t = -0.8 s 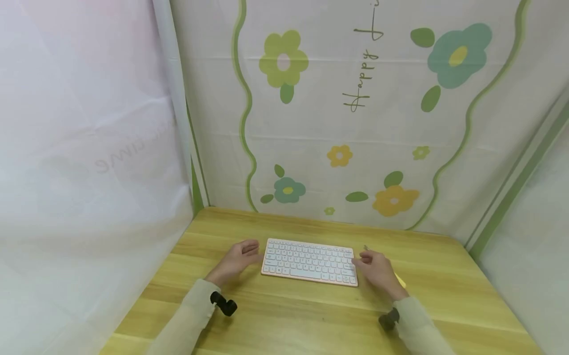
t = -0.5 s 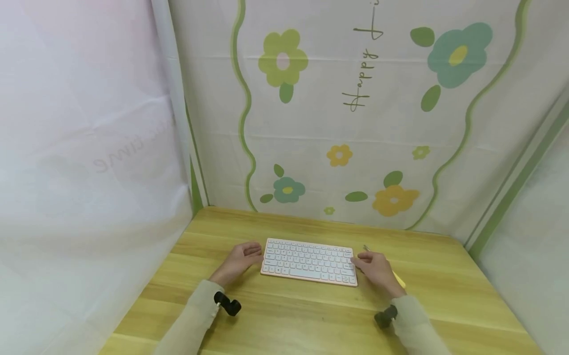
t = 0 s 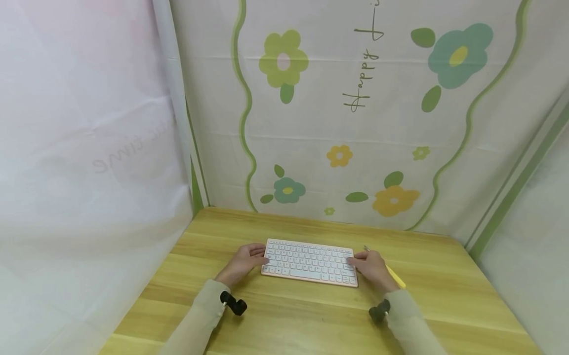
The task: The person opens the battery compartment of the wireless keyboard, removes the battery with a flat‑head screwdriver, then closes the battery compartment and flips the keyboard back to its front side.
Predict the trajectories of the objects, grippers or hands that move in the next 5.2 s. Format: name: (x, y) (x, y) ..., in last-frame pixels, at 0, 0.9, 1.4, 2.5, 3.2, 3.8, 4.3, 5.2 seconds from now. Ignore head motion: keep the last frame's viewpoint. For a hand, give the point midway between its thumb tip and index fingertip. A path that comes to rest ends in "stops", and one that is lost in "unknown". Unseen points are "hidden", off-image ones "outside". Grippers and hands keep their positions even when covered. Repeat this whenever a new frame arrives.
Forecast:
pink wireless keyboard with white keys: (310, 262) (308, 260) (307, 261) (291, 220) (282, 235) (303, 258) (305, 264) (306, 268)
small pink battery cover: hidden hidden hidden hidden hidden (338, 241) (336, 251) (337, 254)
left hand: (265, 255) (316, 267) (328, 269) (292, 216) (263, 225) (261, 261) (264, 268) (262, 271)
right hand: (352, 262) (357, 255) (357, 257) (338, 252) (323, 258) (349, 260) (350, 268) (355, 273)

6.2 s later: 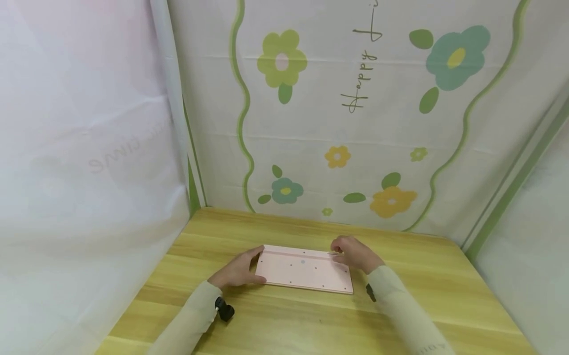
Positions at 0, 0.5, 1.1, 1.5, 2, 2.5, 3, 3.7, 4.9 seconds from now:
right hand: (334, 260) (335, 259) (334, 259) (334, 257) (334, 248) (331, 248) (348, 240) (384, 270) (383, 268)

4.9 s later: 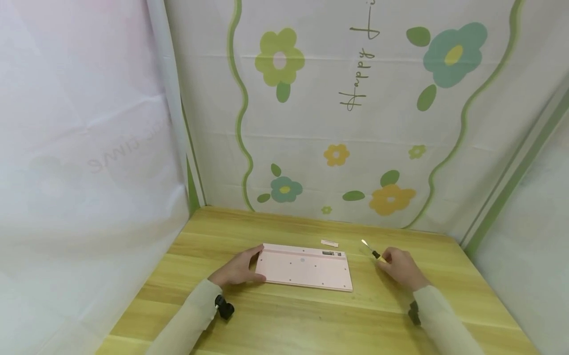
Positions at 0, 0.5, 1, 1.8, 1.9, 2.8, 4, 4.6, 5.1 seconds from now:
yellow-handled flat-head screwdriver: (384, 261) (377, 255) (360, 250) (347, 248) (345, 248) (351, 249) (379, 254) (388, 266) (388, 267)
right hand: (382, 265) (378, 261) (361, 257) (353, 252) (350, 251) (356, 256) (381, 261) (385, 267) (385, 267)

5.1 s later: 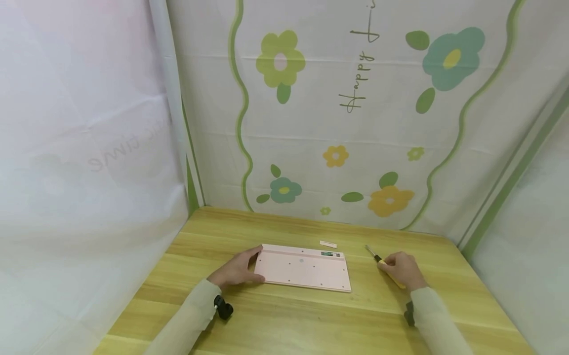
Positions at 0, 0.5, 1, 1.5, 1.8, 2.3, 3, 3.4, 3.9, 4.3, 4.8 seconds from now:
green battery: (327, 253) (327, 253) (327, 253) (327, 253) (327, 254) (328, 248) (305, 238) stops
right hand: (384, 268) (378, 261) (339, 257) (332, 260) (331, 259) (331, 253) (308, 242) (308, 245) (309, 245) (321, 238) (332, 244)

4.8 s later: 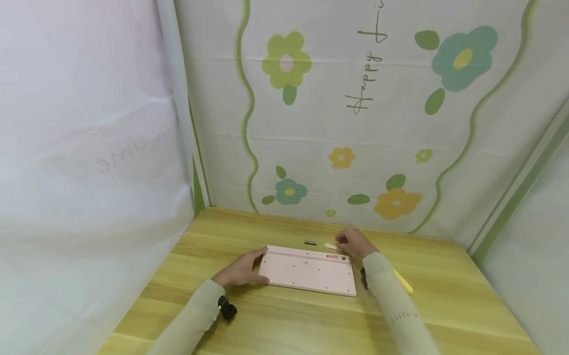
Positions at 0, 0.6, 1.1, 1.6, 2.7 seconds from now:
right hand: (337, 247) (339, 250) (342, 251) (343, 257) (340, 260)

